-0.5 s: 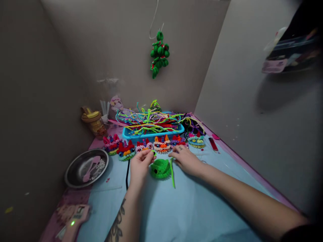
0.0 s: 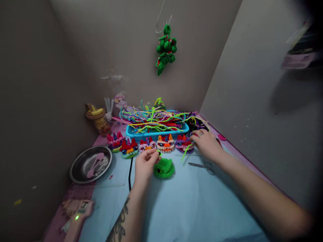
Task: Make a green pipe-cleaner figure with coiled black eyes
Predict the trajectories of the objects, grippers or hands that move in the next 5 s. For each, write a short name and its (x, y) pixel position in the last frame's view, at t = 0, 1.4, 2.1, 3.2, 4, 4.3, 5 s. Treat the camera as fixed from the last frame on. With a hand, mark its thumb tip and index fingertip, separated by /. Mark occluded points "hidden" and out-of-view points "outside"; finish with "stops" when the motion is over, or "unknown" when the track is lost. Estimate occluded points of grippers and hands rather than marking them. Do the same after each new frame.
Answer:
coiled black and lime pipe-cleaner eye: (159, 154) (176, 165) (177, 164) (176, 167) hidden hidden hidden
small bright pink piece: (222, 137) (222, 137) (222, 137) (213, 126) (185, 135) (187, 134) (192, 133)
left hand: (161, 152)/(157, 151) (178, 164)/(175, 165) (180, 169)/(176, 169) (179, 168)/(173, 168) (176, 166)/(170, 166) (176, 167)/(170, 167) (206, 164)/(200, 153)
right hand: (190, 144)/(187, 143) (176, 163)/(177, 164) (177, 170)/(177, 166) (214, 125)/(209, 126) (188, 135)/(185, 137) (190, 133)/(187, 135) (195, 131)/(189, 132)

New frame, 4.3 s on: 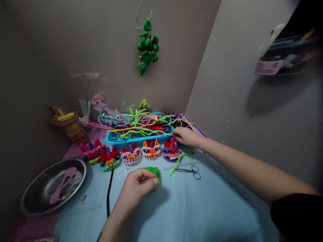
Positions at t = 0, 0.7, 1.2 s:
left hand: (160, 181)/(154, 180) (193, 172)/(186, 159) (189, 169)/(177, 155)
right hand: (176, 137)/(173, 139) (181, 135)/(176, 136) (197, 127)/(192, 128)

